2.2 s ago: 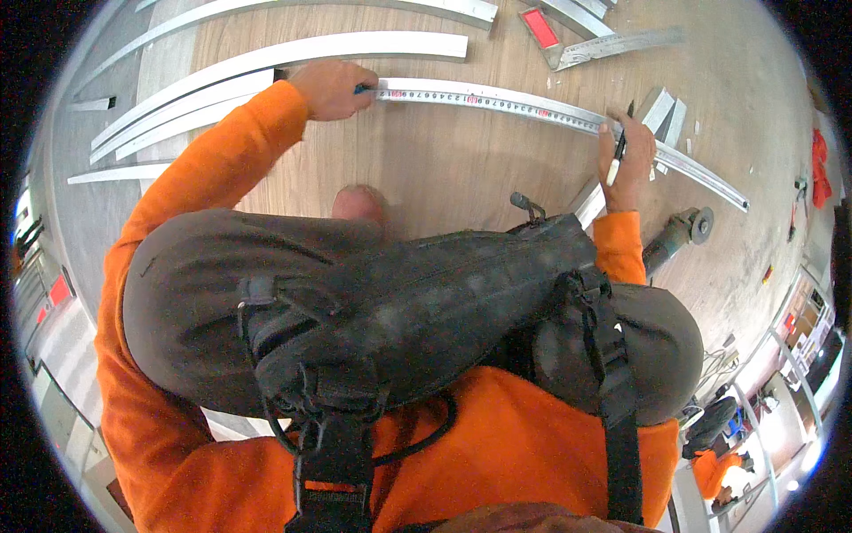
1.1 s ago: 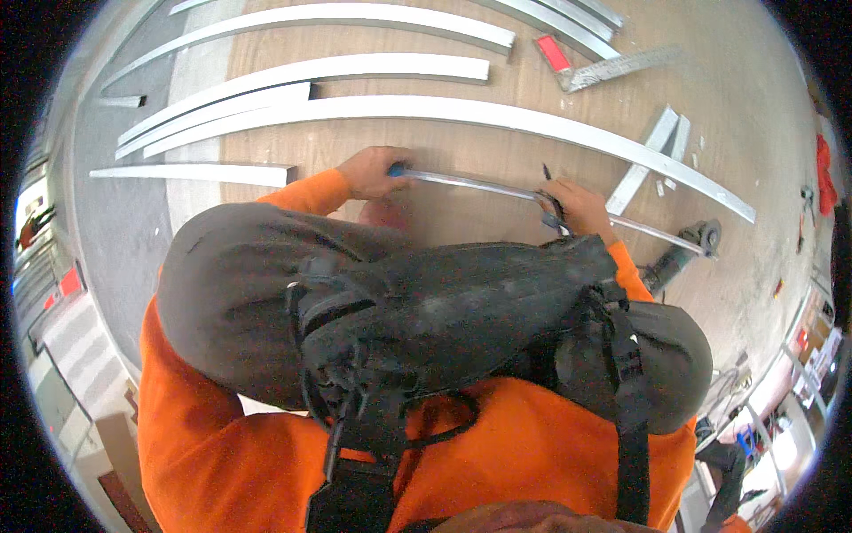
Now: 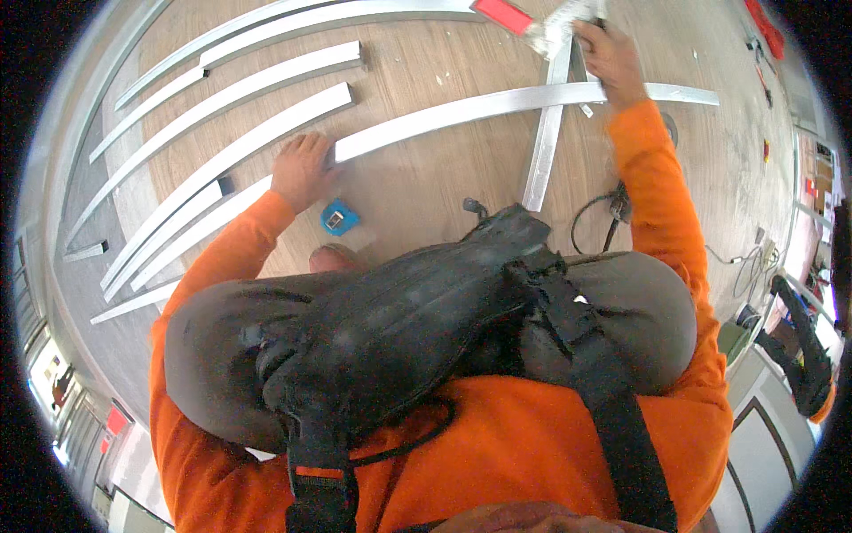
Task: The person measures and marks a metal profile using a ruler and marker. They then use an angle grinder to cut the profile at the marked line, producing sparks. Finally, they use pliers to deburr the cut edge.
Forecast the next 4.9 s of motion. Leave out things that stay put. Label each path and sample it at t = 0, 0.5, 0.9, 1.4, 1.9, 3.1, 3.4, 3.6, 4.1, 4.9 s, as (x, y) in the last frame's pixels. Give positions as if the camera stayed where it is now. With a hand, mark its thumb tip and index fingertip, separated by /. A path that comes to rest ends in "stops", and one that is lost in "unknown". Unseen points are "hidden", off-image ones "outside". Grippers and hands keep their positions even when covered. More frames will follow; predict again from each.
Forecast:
black marker with white cap: (600, 19) (466, 155) (478, 159) (486, 142) (493, 141) stops
steel try square with red handle: (549, 35) (445, 172) (443, 152) (449, 131) (454, 129) stops
long silver metal profile: (459, 111) (482, 115) stops
left hand: (337, 167)/(331, 140) (452, 104)/(437, 105) (439, 82)/(432, 84) (456, 96)/(443, 92) (457, 93)/(442, 90) (458, 110)/(446, 101) (464, 102)/(445, 95) (458, 107)/(439, 98) (454, 99)/(443, 96) (455, 104)/(448, 103)
right hand: (579, 26)/(580, 39) (452, 166)/(461, 168) (453, 162)/(461, 174) (460, 138)/(466, 150) (470, 134)/(477, 155) (468, 143)/(476, 151) (467, 141)/(472, 147) stops

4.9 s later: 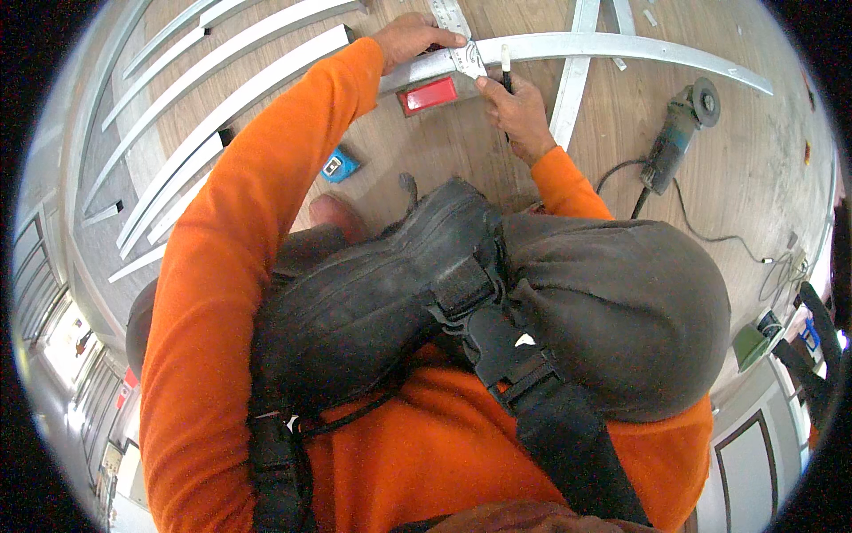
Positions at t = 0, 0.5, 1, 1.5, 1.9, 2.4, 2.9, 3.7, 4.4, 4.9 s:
black marker with white cap: (507, 80) (502, 79) (516, 75) (543, 49) (537, 54) (529, 54) (526, 52) (536, 53) (529, 57) (528, 57)
right hand: (477, 83)/(481, 86) (473, 81)/(480, 90) (495, 70)/(492, 84) (548, 33)/(522, 38) (533, 40)/(517, 41) (509, 49)/(509, 42) (507, 47)/(507, 44) (519, 47)/(516, 41) (510, 51)/(506, 45) (509, 51)/(506, 45)

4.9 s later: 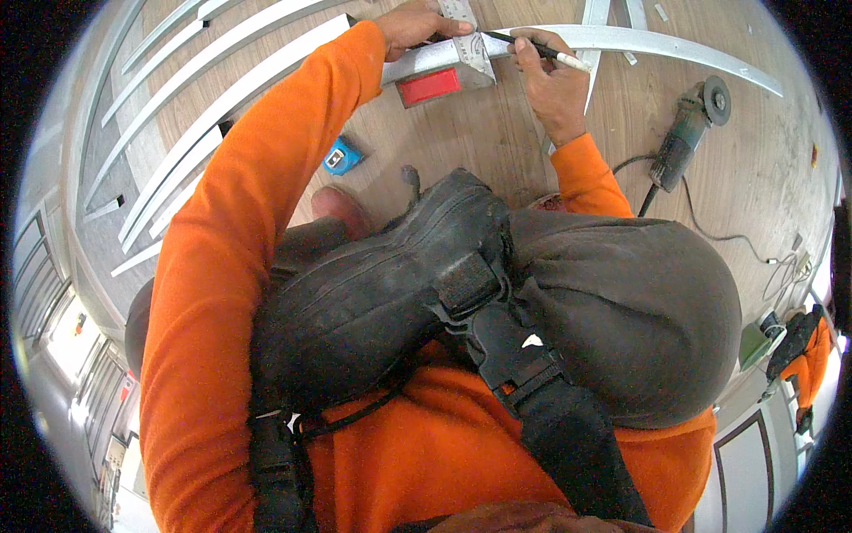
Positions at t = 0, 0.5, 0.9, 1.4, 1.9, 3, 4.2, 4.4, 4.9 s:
black marker with white cap: (537, 48) (526, 50) (547, 82) (555, 74) (520, 53) (520, 86) (494, 52) (494, 59) (525, 82)
steel try square with red handle: (471, 63) (469, 62) (470, 63) (451, 65) (454, 64) (431, 63) (440, 64) stops
left hand: (468, 28)/(468, 29) (469, 28)/(468, 28) (470, 28)/(465, 26) (452, 30)/(444, 30) (452, 31)/(454, 31) (434, 27)/(434, 26) (441, 30)/(439, 31) stops
right hand: (517, 42)/(514, 36) (505, 47)/(504, 35) (519, 74)/(530, 88) (542, 56)/(531, 68) (498, 50)/(496, 35) (503, 73)/(500, 97) (471, 53)/(468, 36) (476, 58)/(468, 41) (501, 78)/(503, 92)

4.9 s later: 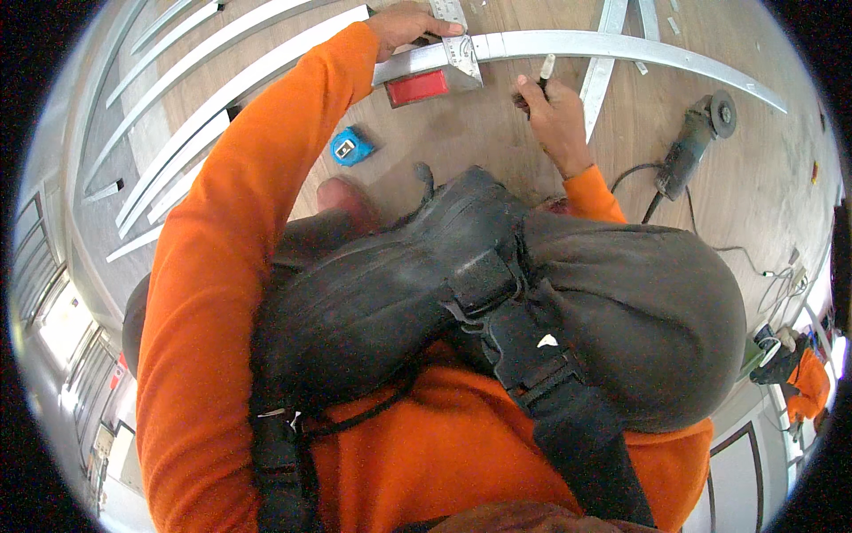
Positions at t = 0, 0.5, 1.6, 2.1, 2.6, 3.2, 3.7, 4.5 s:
black marker with white cap: (541, 85) (566, 75) (539, 69) (590, 79) (605, 66) (568, 81) (504, 96) (511, 98)
steel try square with red handle: (458, 63) (472, 64) (474, 63) (464, 40) (451, 4) (550, 54) (487, 68) (491, 63)
long silver metal profile: (501, 44) (501, 44) (501, 44) (501, 44) (501, 44) (510, 42) (538, 48) (543, 51)
left hand: (460, 30)/(453, 31) (473, 27)/(473, 28) (473, 29)/(473, 25) outside outside (458, 55)/(445, 19) (443, 71)/(451, 38) (493, 30)/(488, 25)
right hand: (518, 79)/(518, 94) (561, 56)/(544, 71) (513, 64)/(517, 55) (570, 63)/(560, 74) (589, 53)/(571, 63) (546, 73)/(542, 80) (480, 94)/(476, 105) (486, 86)/(477, 99)

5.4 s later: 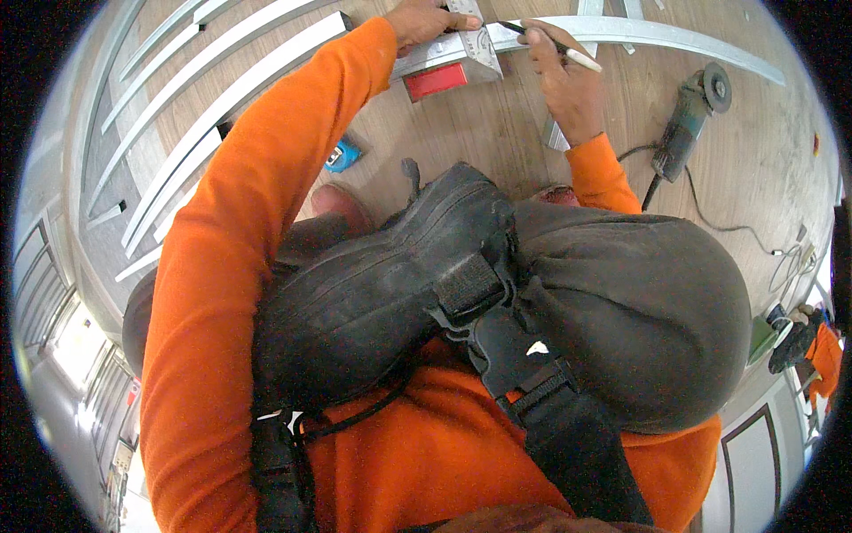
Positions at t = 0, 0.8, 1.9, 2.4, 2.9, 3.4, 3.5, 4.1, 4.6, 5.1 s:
black marker with white cap: (552, 44) (572, 78) (540, 49) (530, 55) (558, 55) (531, 43) (529, 42) (507, 52) (480, 91) (501, 94)
steel try square with red handle: (477, 55) (461, 57) (463, 59) (464, 59) (449, 63) (447, 63) (446, 63) (448, 63) (451, 66) (472, 70)
left hand: (476, 23)/(474, 16) (458, 23)/(447, 24) (464, 23)/(459, 20) (464, 24)/(457, 19) (452, 25)/(454, 21) (448, 27)/(449, 25) (446, 29)/(448, 26) (452, 27)/(448, 21) (455, 37)/(444, 36) (437, 71)/(439, 31)
right hand: (531, 32)/(528, 27) (554, 65)/(547, 61) (518, 43)/(513, 30) (509, 52)/(506, 41) (537, 47)/(531, 41) (507, 40)/(503, 31) (507, 35)/(500, 30) (487, 48)/(484, 35) (460, 90)/(458, 101) (483, 88)/(470, 103)

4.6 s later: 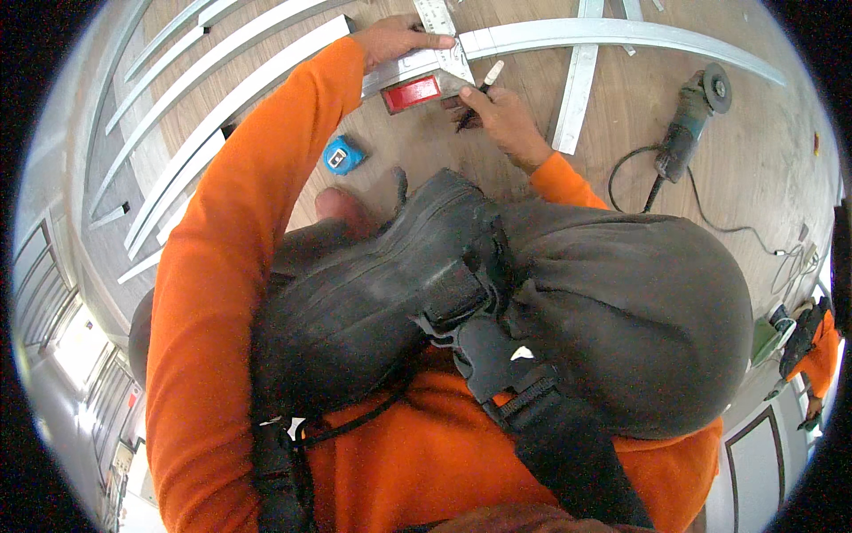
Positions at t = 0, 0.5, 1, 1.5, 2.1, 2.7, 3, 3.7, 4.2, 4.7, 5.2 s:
black marker with white cap: (481, 93) (502, 96) (503, 103) (504, 93) (538, 59) (572, 69) (559, 61) (522, 51) (541, 81) (550, 59) (527, 52)
steel try square with red handle: (451, 69) (472, 72) (476, 78) (475, 65) (478, 66) (465, 72) (461, 72) (463, 70) (464, 71) (451, 74) (449, 73)
long silver metal profile: (490, 40) (511, 42) stops
left hand: (454, 40)/(444, 40) (437, 74)/(439, 35) (474, 54)/(454, 46) (470, 37)/(465, 40) (474, 39)/(467, 39) (453, 46)/(433, 47) (453, 42)/(434, 42) (460, 43)/(439, 45) (457, 40)/(434, 37) (445, 43)/(432, 49) (445, 45)/(430, 46)
right hand: (461, 93)/(459, 104) (484, 90)/(471, 105) (488, 94)/(476, 111) (494, 81)/(482, 99) (523, 52)/(519, 42) (561, 55)/(544, 53) (547, 50)/(533, 45) (504, 46)/(498, 35) (521, 70)/(514, 64) (535, 50)/(525, 47) (508, 50)/(503, 40)

